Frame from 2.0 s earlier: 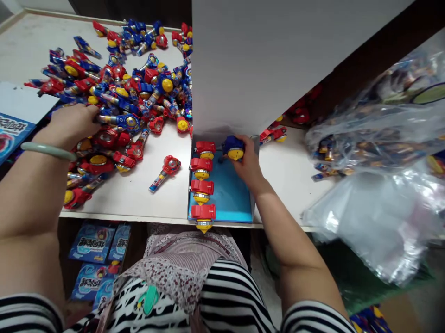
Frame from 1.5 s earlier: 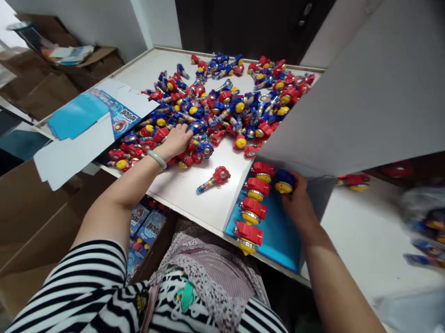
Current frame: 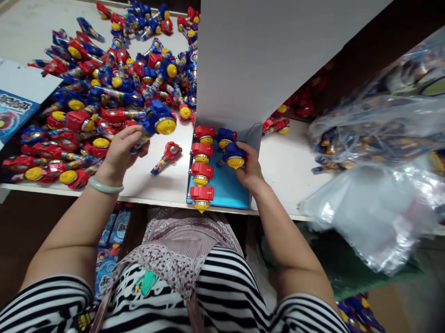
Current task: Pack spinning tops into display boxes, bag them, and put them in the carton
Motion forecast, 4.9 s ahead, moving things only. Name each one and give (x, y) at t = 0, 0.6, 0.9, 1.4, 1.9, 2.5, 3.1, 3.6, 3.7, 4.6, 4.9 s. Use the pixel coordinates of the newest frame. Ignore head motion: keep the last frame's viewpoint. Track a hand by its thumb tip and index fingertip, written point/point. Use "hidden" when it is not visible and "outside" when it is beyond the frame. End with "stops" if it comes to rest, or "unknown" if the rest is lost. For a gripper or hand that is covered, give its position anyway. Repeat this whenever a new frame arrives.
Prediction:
blue spinning top with launcher: (159, 119) (175, 123) (172, 126) (190, 125) (268, 140) (255, 139) (247, 139) stops
blue spinning top with launcher: hidden hidden hidden hidden hidden hidden hidden (127, 84) (154, 89) (236, 181) (225, 175)
left hand: (144, 133)/(145, 135) (163, 139)/(169, 148) (160, 143)/(165, 148) (178, 142)/(183, 149) (232, 154)/(236, 143) (233, 159)/(234, 145) (151, 88)/(156, 89) (138, 100)/(127, 104) (153, 116)/(148, 122) (141, 134)/(141, 134) (142, 123)/(144, 120)
right hand: (233, 163)/(236, 142) (234, 161)/(237, 138) (233, 162)/(233, 141) (229, 168)/(236, 136) (258, 145)/(274, 122) (250, 146)/(247, 128) (252, 156)/(259, 132) (260, 157)/(259, 147) (243, 158)/(253, 135) (229, 184)/(240, 171) (227, 183)/(229, 166)

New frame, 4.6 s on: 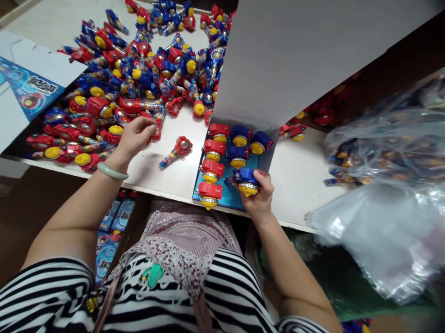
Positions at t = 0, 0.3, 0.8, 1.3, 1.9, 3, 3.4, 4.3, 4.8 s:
blue spinning top with launcher: (246, 181) (235, 175) stops
blue spinning top with launcher: hidden hidden hidden (253, 128) (273, 165) (261, 159) stops
red spinning top with launcher: (180, 147) (180, 147) (180, 147) (180, 147) (180, 147) (171, 133) (324, 174) (260, 183) (260, 183)
left hand: (156, 125)/(155, 125) (157, 115)/(159, 112) (177, 84)/(179, 79) (206, 152)/(216, 134) (243, 159)/(250, 147) (173, 148)/(171, 150) (179, 122)/(184, 128) (141, 84)/(142, 68) (146, 73)/(140, 71)
right hand: (237, 184)/(251, 172) (235, 184)/(239, 166) (258, 186)/(257, 178) (228, 137)/(282, 87) (265, 171)/(274, 154) (281, 156)/(293, 127) (277, 183)/(337, 158) (262, 198)/(276, 174) unknown

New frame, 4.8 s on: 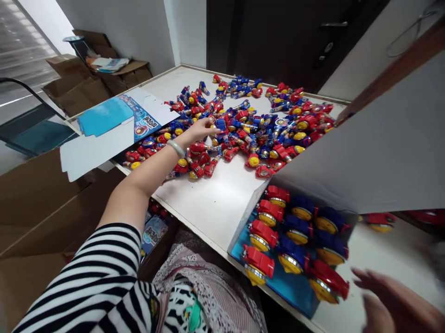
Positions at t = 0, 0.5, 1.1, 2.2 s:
blue spinning top with launcher: (220, 125) (245, 181) (304, 312) (281, 298)
red spinning top with launcher: hidden hidden (216, 176) outside
left hand: (220, 132)/(216, 128) (224, 161)/(221, 150) (216, 186)/(218, 176) (290, 304)/(292, 289)

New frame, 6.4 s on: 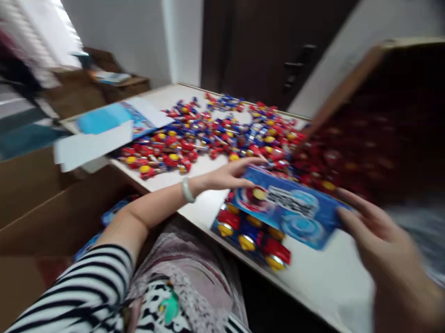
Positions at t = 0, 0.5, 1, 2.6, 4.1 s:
blue spinning top with launcher: (249, 237) (249, 237) (249, 237) (249, 237) (245, 208)
red spinning top with launcher: (276, 254) (276, 254) (276, 254) (276, 254) (257, 195)
blue display box: (275, 215) (269, 213) (270, 210) (268, 208) (214, 181)
left hand: (260, 186)/(270, 162) (247, 206)/(252, 182) (237, 207)/(247, 185) (224, 200)/(237, 190) (181, 167)/(189, 169)
right hand: (332, 217)/(331, 194) (303, 240)/(310, 213) (302, 245)/(305, 215) (310, 248)/(308, 228) (255, 201)/(253, 199)

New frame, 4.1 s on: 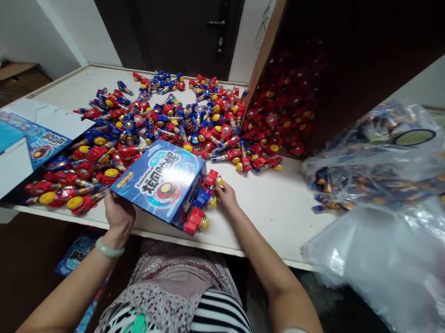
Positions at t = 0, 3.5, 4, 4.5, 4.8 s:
blue display box: (163, 185) (203, 215) stops
clear plastic bag: (386, 264) hidden hidden (254, 188) (280, 191)
right hand: (214, 186)/(214, 183) (352, 234)/(349, 227) (335, 240)/(346, 219) (286, 149)/(277, 148) (335, 118)/(329, 137)

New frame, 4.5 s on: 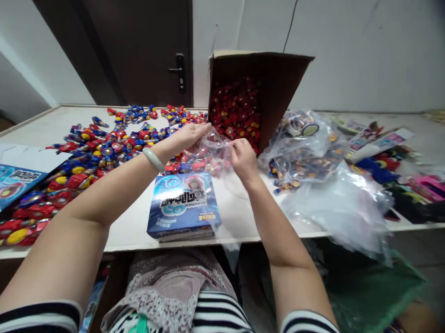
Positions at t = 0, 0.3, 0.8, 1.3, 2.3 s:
clear plastic bag: (221, 180) (236, 178) (250, 146) (282, 140) (225, 151)
left hand: (212, 124)/(206, 138) (199, 135)/(192, 145) (228, 148)/(222, 161) (275, 153)/(269, 161) (206, 131)/(207, 117)
right hand: (230, 145)/(226, 146) (247, 122)/(248, 133) (298, 108)/(294, 119) (321, 154)/(317, 153) (255, 132)/(254, 132)

